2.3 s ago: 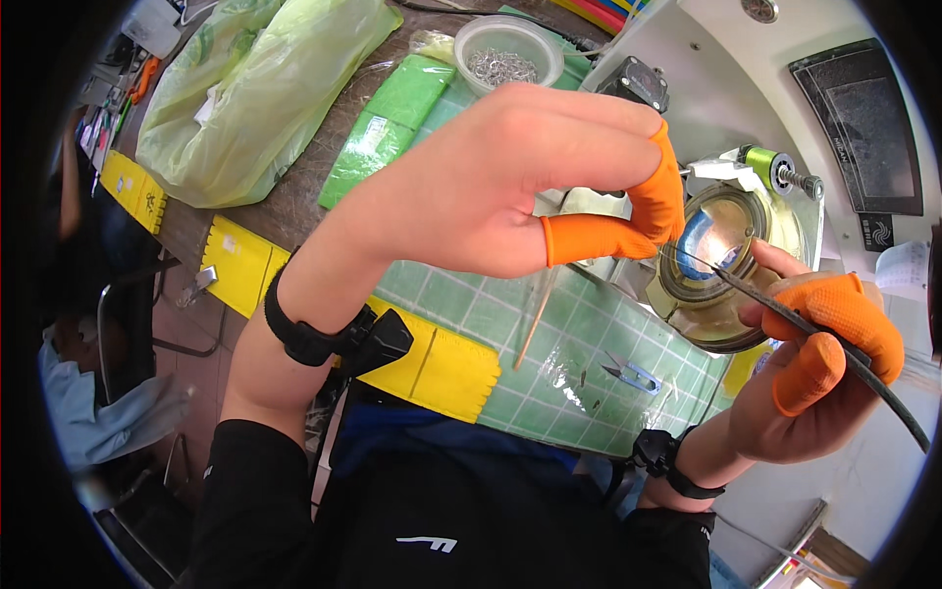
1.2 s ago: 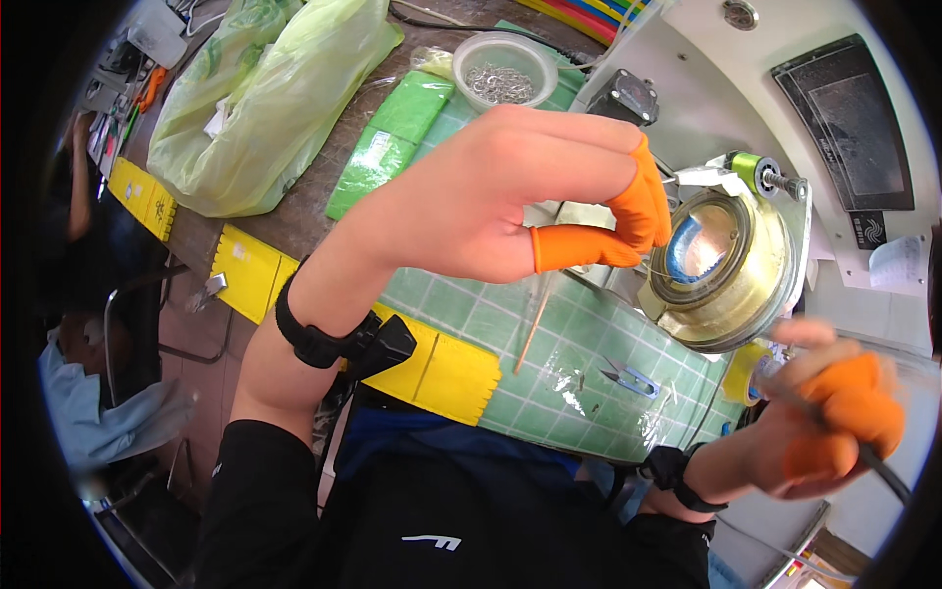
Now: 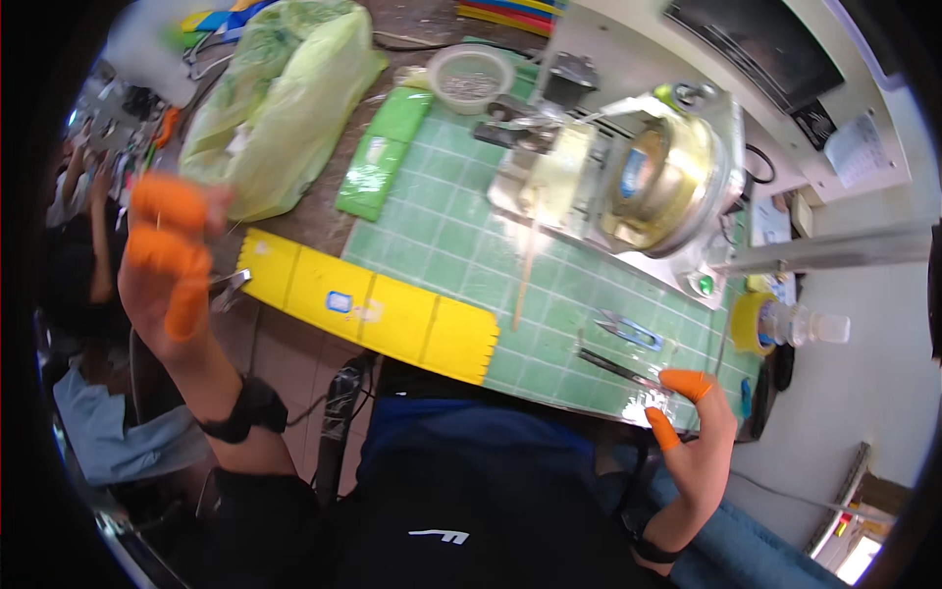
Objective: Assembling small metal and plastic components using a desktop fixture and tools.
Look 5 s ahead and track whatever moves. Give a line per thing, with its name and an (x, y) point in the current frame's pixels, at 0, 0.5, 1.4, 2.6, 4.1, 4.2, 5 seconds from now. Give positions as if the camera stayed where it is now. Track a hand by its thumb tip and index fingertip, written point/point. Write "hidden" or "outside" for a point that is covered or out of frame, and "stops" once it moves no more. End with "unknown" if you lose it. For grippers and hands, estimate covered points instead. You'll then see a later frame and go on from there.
thin fishing line with hook: hidden hidden (426, 432) (460, 421) (464, 421) (467, 419) hidden
left hand: (196, 280)/(196, 247) (122, 502)/(110, 502) (408, 444)/(386, 434) (445, 445)/(428, 426) (361, 395)/(358, 327) (362, 390)/(346, 328) (419, 413)/(415, 393)
right hand: (662, 408)/(680, 379) (645, 379)/(645, 357) (480, 528)/(465, 406) (446, 454)/(457, 428) (465, 455)/(490, 409) (465, 451)/(491, 407) (455, 428)/(441, 399)

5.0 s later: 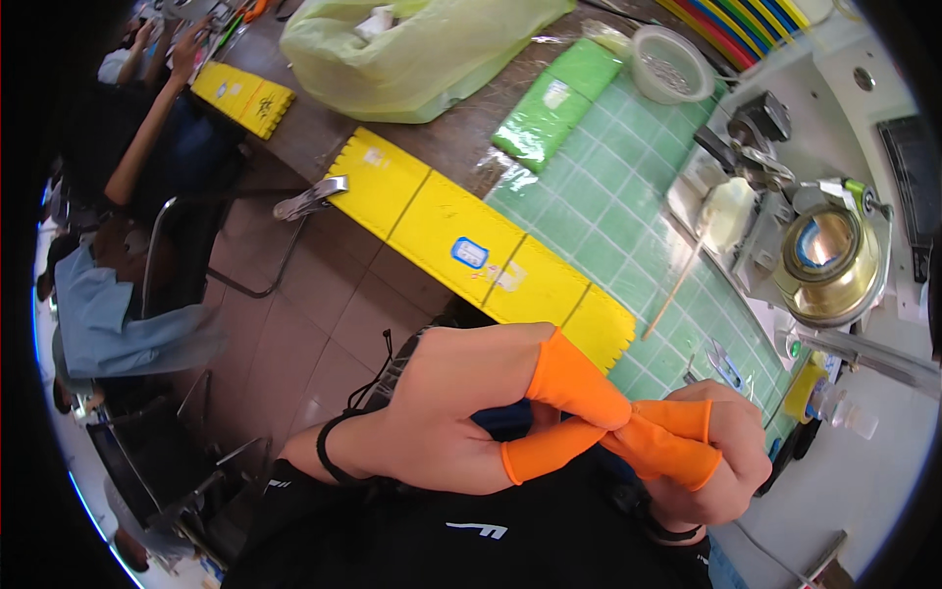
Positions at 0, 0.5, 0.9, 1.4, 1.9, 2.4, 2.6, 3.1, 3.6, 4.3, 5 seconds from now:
right hand: (601, 442)/(624, 417) (592, 384)/(580, 293) (588, 383)/(574, 293) (586, 381)/(573, 293) (579, 376)/(575, 292) (663, 423)/(705, 350) (692, 411)/(725, 365) (673, 356)/(687, 318) (667, 343)/(679, 297) (675, 385)/(686, 354) (672, 329)/(697, 286)

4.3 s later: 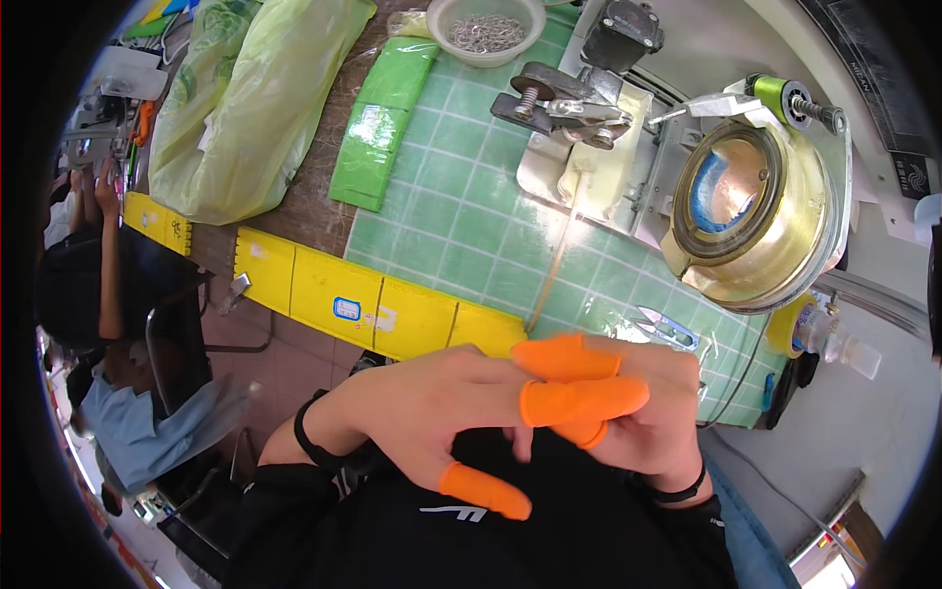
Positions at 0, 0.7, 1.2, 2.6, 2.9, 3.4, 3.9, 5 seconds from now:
left hand: (514, 503)/(581, 422) (491, 342)/(523, 308) (468, 340)/(497, 318) (532, 327)/(532, 280) (518, 314)/(516, 289) (328, 187)/(327, 180) (279, 230)/(274, 180) (468, 34)/(481, 25)
right hand: (539, 404)/(537, 375) (572, 315)/(591, 260) (560, 289)/(583, 243) (577, 392)/(589, 293) (551, 393)/(557, 286) (567, 365)/(571, 278) (598, 372)/(610, 301) (598, 360)/(598, 328)

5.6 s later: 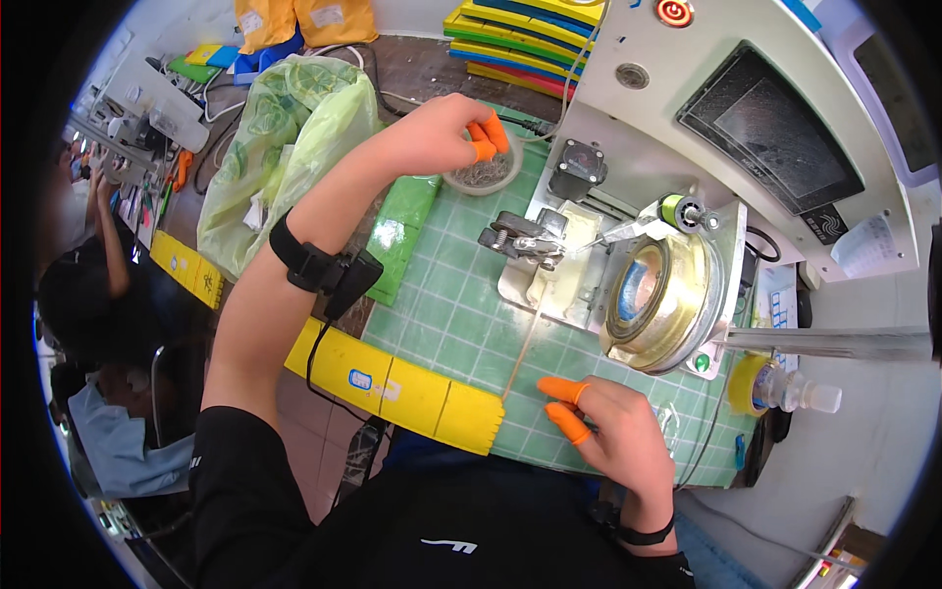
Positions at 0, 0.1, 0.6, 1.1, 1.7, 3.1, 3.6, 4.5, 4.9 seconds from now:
left hand: (481, 154)/(495, 147) (489, 157)/(502, 146) (477, 150)/(485, 141) (466, 153)/(469, 149) (467, 165)/(475, 157) (474, 151)/(470, 138) (486, 149)/(489, 139) (460, 418)/(476, 423) (465, 419)/(462, 399)
right hand: (554, 413)/(553, 390) (554, 414)/(557, 395) (552, 414)/(558, 398) (562, 412)/(561, 389) (558, 415)/(557, 392) (557, 414)/(555, 391) (558, 412)/(556, 391) (494, 416)/(493, 400) (493, 442)/(499, 431)

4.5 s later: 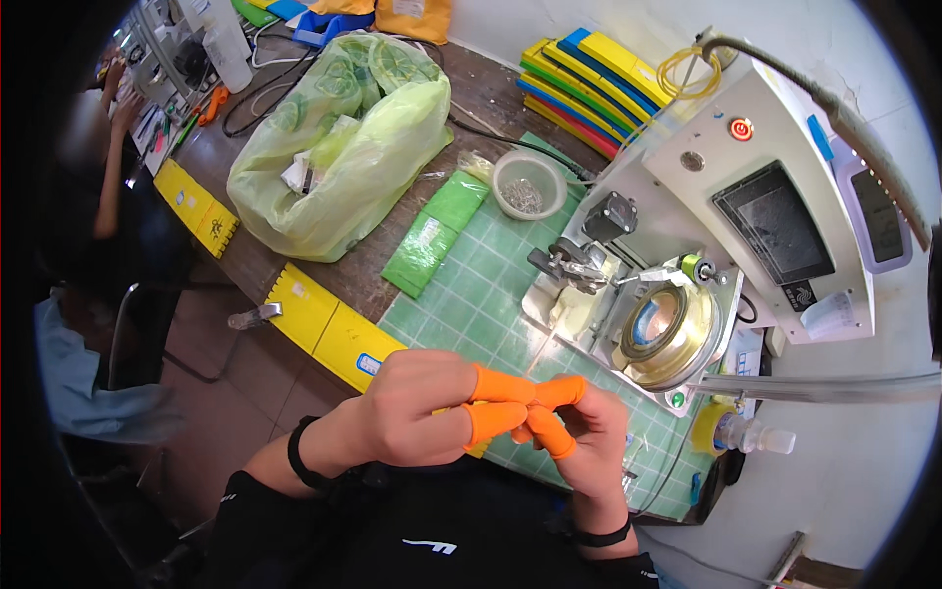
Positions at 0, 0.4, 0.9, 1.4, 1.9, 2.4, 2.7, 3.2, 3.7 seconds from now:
left hand: (495, 410)/(522, 413) (503, 411)/(518, 387) (508, 487)/(526, 463) (525, 447)/(540, 430) (514, 442)/(534, 422) (554, 445)/(569, 435) (519, 339)/(530, 329) (599, 261)/(608, 253) (582, 270)/(592, 262)
right hand: (521, 413)/(520, 399) (520, 436)/(526, 427) (521, 487)/(529, 467) (544, 466)/(548, 438) (539, 444)/(548, 424) (565, 443)/(580, 436) (571, 414)/(587, 381) (610, 280)/(604, 260) (605, 304)/(603, 288)

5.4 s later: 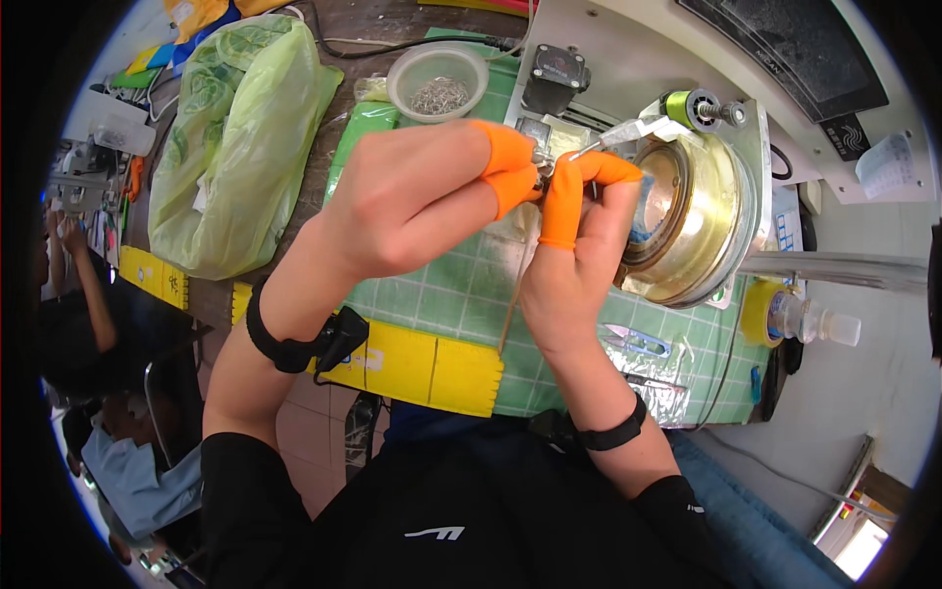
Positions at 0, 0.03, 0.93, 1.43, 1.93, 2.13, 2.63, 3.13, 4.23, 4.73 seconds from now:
left hand: (486, 192)/(513, 170) (485, 194)/(515, 172) (501, 197)/(520, 179) (487, 198)/(508, 186) (422, 218)/(427, 214) (433, 241)/(449, 205) (520, 411)/(599, 386) (598, 432)/(667, 403) (659, 454)/(702, 371) (566, 418)/(575, 393)
right hand: (547, 182)/(564, 163) (547, 182)/(564, 162) (580, 180)/(573, 166) (601, 194)/(565, 184) (532, 280)/(496, 322) (475, 364)/(461, 374) unknown

